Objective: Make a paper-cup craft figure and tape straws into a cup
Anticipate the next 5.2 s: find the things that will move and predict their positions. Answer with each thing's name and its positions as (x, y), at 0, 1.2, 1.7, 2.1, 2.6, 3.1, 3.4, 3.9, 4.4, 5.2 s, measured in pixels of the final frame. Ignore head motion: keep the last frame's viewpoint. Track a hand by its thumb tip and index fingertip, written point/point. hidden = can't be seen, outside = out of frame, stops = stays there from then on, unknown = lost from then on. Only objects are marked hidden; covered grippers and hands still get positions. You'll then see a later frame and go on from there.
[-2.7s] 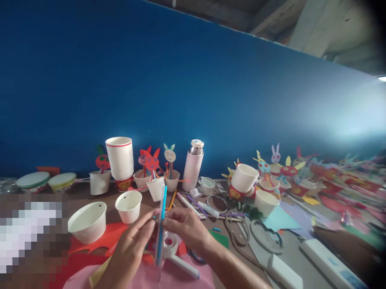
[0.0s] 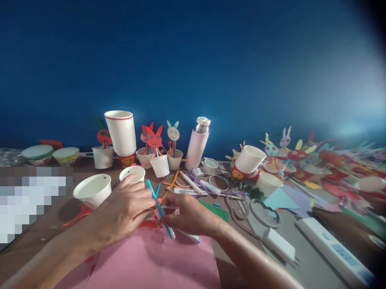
blue and white straw bundle: (160, 210) (156, 213) (155, 212) (160, 203) (162, 196) (165, 192) (166, 193) (165, 193) (163, 199) (163, 195)
left hand: (153, 205)/(151, 216) (149, 208)/(148, 219) (151, 205)/(151, 215) (154, 197)/(157, 200) (153, 197)/(158, 192) (153, 197)/(157, 190) (155, 199)/(161, 194) (155, 196)/(160, 191) (154, 195)/(161, 195) (155, 199)/(165, 191)
right hand: (166, 221)/(163, 215) (157, 227)/(163, 221) (154, 225)/(162, 217) (153, 215)/(162, 207) (158, 205)/(162, 199) (162, 199)/(161, 196) (163, 196)/(160, 200) (163, 197)/(162, 206) (160, 201)/(161, 210) (162, 200)/(163, 209)

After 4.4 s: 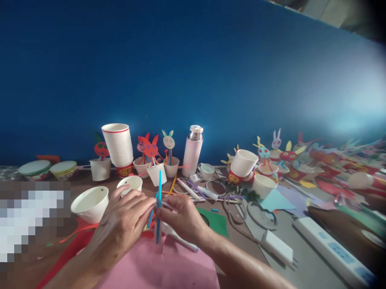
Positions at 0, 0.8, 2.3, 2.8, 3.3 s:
blue and white straw bundle: (159, 207) (160, 204) hidden (165, 197) (159, 196)
right hand: (157, 210)/(158, 218) (159, 209)/(160, 218) (170, 189)/(168, 184) (171, 190)/(171, 193) (167, 197)/(167, 200)

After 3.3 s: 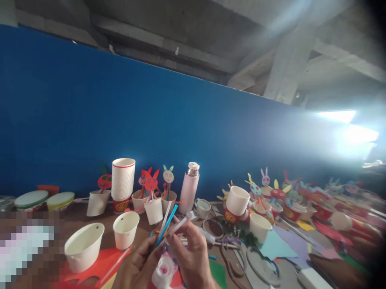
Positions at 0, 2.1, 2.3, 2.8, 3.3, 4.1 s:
blue and white straw bundle: (162, 234) hidden (166, 245) (155, 243) (148, 238) (144, 233)
right hand: (169, 235)/(169, 239) (177, 223)/(176, 214) (171, 227)/(170, 229) (168, 236)/(170, 235) (157, 246)/(153, 245) (154, 248)/(151, 232)

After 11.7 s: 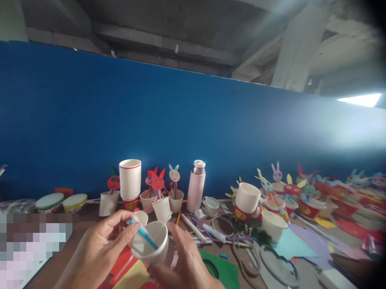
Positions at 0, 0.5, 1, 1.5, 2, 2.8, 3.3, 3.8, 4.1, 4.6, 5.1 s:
blue and white straw bundle: (144, 235) (140, 235) (140, 229) (132, 233) (127, 235) (119, 238) (122, 239) (130, 237) (137, 226) (164, 205) (152, 209)
large white paper cup with punched holes: (151, 245) (151, 248) (151, 247) (151, 249) (152, 250) (158, 241) (157, 241) (155, 245) (154, 248) (171, 224) (158, 232)
left hand: (143, 224)/(142, 221) (134, 219)/(134, 217) (140, 217)/(127, 189) (142, 212)/(123, 190) unknown
right hand: (156, 269)/(158, 232) (156, 275)/(155, 234) (153, 272)/(154, 232) (150, 273)/(153, 228) (150, 275)/(153, 233) (157, 261)/(160, 224) (153, 262)/(158, 225) (149, 276)/(161, 224) (152, 269)/(158, 229) (172, 235)/(173, 210) (177, 227)/(164, 226)

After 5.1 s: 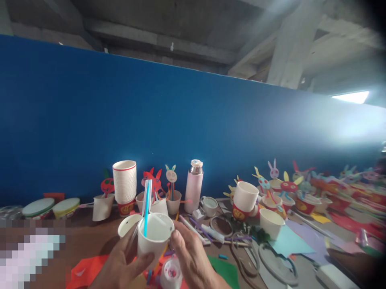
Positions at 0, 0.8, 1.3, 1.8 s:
blue and white straw bundle: (147, 214) (176, 238) (178, 236) (181, 238)
large white paper cup with punched holes: (154, 238) hidden hidden (162, 262)
right hand: (173, 233)/(160, 231) (171, 241)/(167, 237) (176, 233)/(173, 237) (176, 241)/(175, 241)

